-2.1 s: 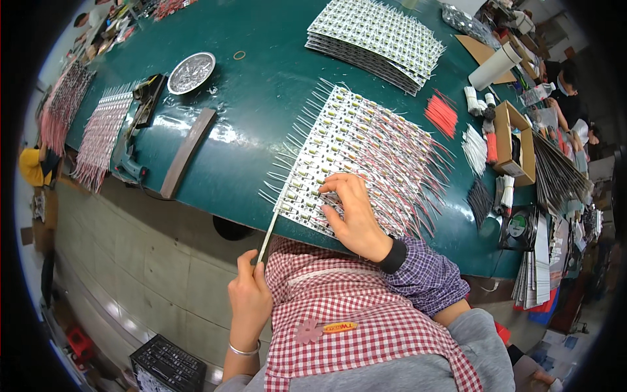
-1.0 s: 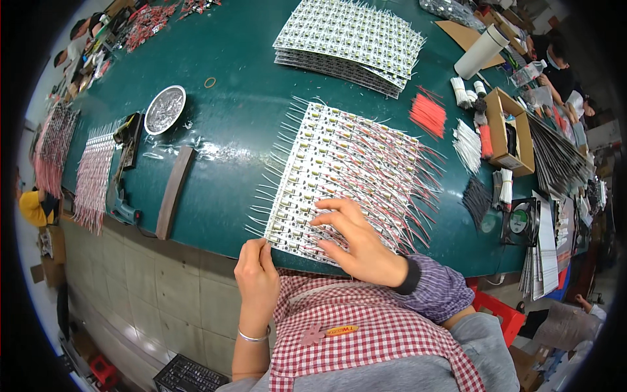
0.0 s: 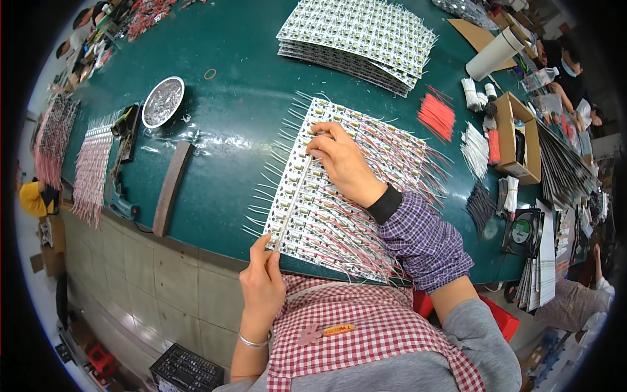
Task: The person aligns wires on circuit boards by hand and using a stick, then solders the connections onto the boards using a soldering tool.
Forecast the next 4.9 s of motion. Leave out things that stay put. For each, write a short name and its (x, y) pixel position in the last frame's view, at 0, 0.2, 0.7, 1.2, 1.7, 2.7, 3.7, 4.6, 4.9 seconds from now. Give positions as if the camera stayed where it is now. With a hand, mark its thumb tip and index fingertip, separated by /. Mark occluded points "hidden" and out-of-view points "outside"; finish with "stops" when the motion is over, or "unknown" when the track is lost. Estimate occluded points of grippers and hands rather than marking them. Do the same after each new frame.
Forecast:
thin pale stick: (294, 199) (298, 195) (296, 193) (299, 192) (298, 192) (260, 189) (263, 186) (281, 182) (282, 178)
left hand: (274, 253)/(273, 240) (276, 261)/(280, 231) (275, 259)/(279, 226) (274, 266)/(285, 219) (274, 267)/(283, 220) (256, 264)/(251, 231) (255, 256)/(248, 226) (263, 255)/(260, 223) (262, 251)/(263, 221)
right hand: (315, 154)/(311, 150) (315, 156)/(316, 153) (314, 160)/(314, 152) (314, 164)/(316, 156) (314, 165)/(315, 157) (341, 131)/(340, 129) (305, 145)/(303, 138) (329, 133)/(330, 131) (330, 135)/(328, 132)

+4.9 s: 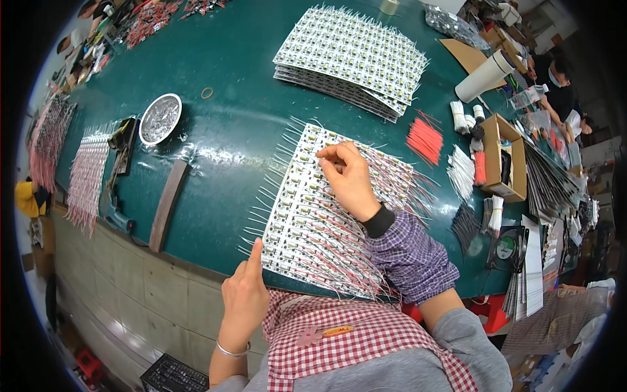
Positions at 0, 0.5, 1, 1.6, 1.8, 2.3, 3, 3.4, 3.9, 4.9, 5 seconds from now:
thin pale stick: (275, 201) (261, 208) (265, 209) (281, 189) (281, 189) (282, 182) (292, 158) (298, 161) (309, 166) stops
left hand: (256, 269)/(257, 241) (250, 273)/(246, 245) (252, 273)/(248, 244) (265, 251)/(263, 223) (264, 251)/(263, 222) (265, 241)/(266, 211) (276, 208)/(278, 183) (277, 209)/(284, 183) (285, 210)/(293, 186) (284, 218)/(298, 181) (284, 220)/(302, 179)
right hand: (322, 160)/(320, 157) (302, 156)/(303, 152) (299, 158)/(302, 157) (329, 149)/(329, 146) (331, 149)/(330, 146) (329, 152)/(327, 148) (328, 152)/(327, 149) (337, 144)/(334, 139) (340, 126)/(332, 126) (329, 135)/(334, 126) (327, 138)/(334, 126)

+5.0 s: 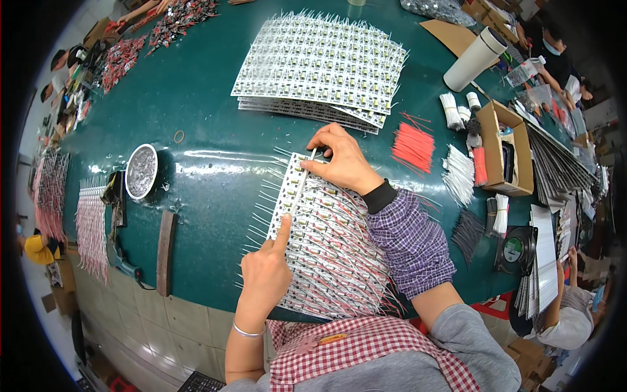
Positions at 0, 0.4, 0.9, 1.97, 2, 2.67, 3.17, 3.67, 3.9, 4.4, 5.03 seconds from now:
thin pale stick: (296, 194) (299, 195) (298, 195) (226, 199) (227, 198) (220, 205) (224, 213) stops
dark green soldering gun: (119, 253) (119, 253) (119, 253) (119, 253) (119, 253) (119, 253) (119, 253) (115, 250) (113, 249) (106, 305) (98, 284)
small bunch of red wires: hidden hidden hidden hidden hidden hidden hidden hidden (414, 136) (415, 128) (362, 146)
left hand: (273, 255)/(284, 214) (278, 260)/(289, 209) (285, 254)/(290, 206) (231, 242)/(222, 223) (233, 242)/(223, 223) (221, 241)/(214, 223) (142, 262)/(126, 253) (128, 261)/(121, 269) (125, 258)/(123, 268) (109, 301)/(110, 298) (123, 312)/(108, 288)
right hand: (304, 164)/(311, 149) (305, 169)/(311, 158) (307, 167)/(310, 159) (301, 187)/(314, 148) (301, 189)/(314, 150) (289, 195)/(305, 155) (370, 156)/(372, 140) (414, 134)/(412, 126) (415, 135)/(417, 132) (422, 128)/(422, 125) (347, 164)/(346, 158)

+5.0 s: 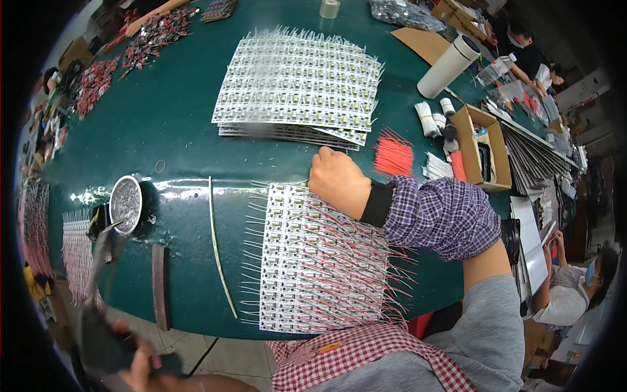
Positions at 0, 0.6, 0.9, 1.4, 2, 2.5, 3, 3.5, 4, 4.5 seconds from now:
dark green soldering gun: (101, 328) (219, 266) (241, 253) (249, 246) (247, 248) (242, 260) (249, 260) (252, 259) (243, 270) (247, 274)
small bunch of red wires: (344, 163) (290, 190) (290, 191) (289, 192) (288, 191) (291, 191) (287, 203) (287, 203) (287, 204) (287, 213)
left hand: (132, 354)/(111, 331) (240, 286)/(217, 265) (259, 271)/(242, 259) (265, 261)/(256, 256) (263, 262)/(252, 257) (262, 277)/(249, 271) (264, 276)/(254, 271) (266, 275)/(257, 270) (263, 285)/(248, 280) (263, 288)/(252, 282)
right hand: (331, 182)/(329, 177) (307, 198)/(295, 189) (306, 202)/(295, 190) (305, 203)/(296, 190) (304, 202)/(296, 190) (304, 202)/(297, 190) (304, 214)/(295, 202) (303, 214)/(294, 201) (302, 213)/(295, 201) (303, 224)/(293, 211)

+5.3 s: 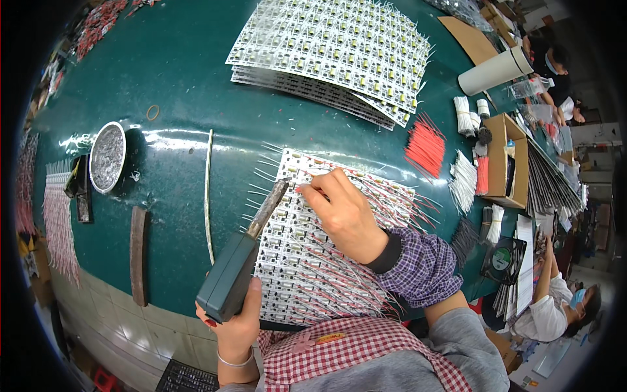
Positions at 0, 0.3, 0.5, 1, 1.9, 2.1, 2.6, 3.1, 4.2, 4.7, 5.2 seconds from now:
dark green soldering gun: (233, 267) (234, 268) (235, 270) (243, 271) (235, 274) (234, 276) (238, 285) (245, 283) (239, 289) (231, 288) (225, 292)
small bunch of red wires: (300, 189) (301, 191) (297, 204) (294, 203) (294, 203) (299, 206) (291, 216) (291, 215) (291, 216) (296, 216) (302, 240)
left hand: (254, 281)/(237, 270) (253, 285)/(230, 274) (256, 290)/(232, 277) (255, 288)/(247, 279) (253, 294)/(233, 281) (255, 296)/(232, 283) (253, 300)/(234, 289) (254, 298)/(246, 295) (252, 304)/(242, 294) (255, 306)/(228, 292) (248, 309)/(230, 298)
right hand: (317, 205)/(308, 189) (318, 206)/(307, 191) (320, 219)/(304, 202) (316, 219)/(299, 203) (316, 216)/(299, 202) (314, 221)/(306, 206) (310, 231)/(299, 215) (308, 231)/(299, 214) (308, 231)/(299, 216) (315, 229)/(300, 218) (323, 251)/(313, 243)

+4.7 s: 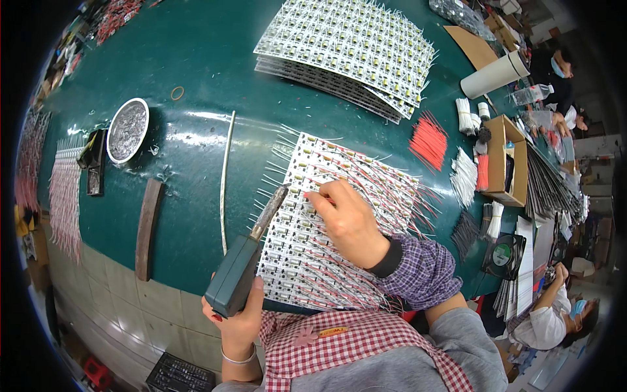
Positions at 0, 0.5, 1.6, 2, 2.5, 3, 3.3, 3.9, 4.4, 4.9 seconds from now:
dark green soldering gun: (238, 266) (232, 269) (240, 274) (241, 273) (240, 277) (247, 280) (244, 283) (247, 282) (236, 286) (235, 291)
small bunch of red wires: (308, 195) (314, 215) (301, 208) (300, 209) (298, 221) (296, 220) (295, 220) (295, 220) (296, 219) (293, 232)
left hand: (260, 284)/(234, 270) (254, 287)/(236, 276) (255, 288)/(245, 279) (260, 292)/(240, 279) (260, 300)/(239, 286) (259, 296)/(241, 287) (253, 297)/(243, 291) (258, 296)/(242, 287) (253, 300)/(238, 290) (252, 304)/(236, 293)
right hand: (325, 209)/(312, 196) (332, 227)/(324, 216) (314, 219)/(306, 208) (317, 221)/(307, 209) (318, 236)/(304, 222) (315, 234)/(302, 220) (313, 234)/(302, 220) (313, 235)/(303, 220) (314, 235)/(304, 221) (316, 242)/(301, 233)

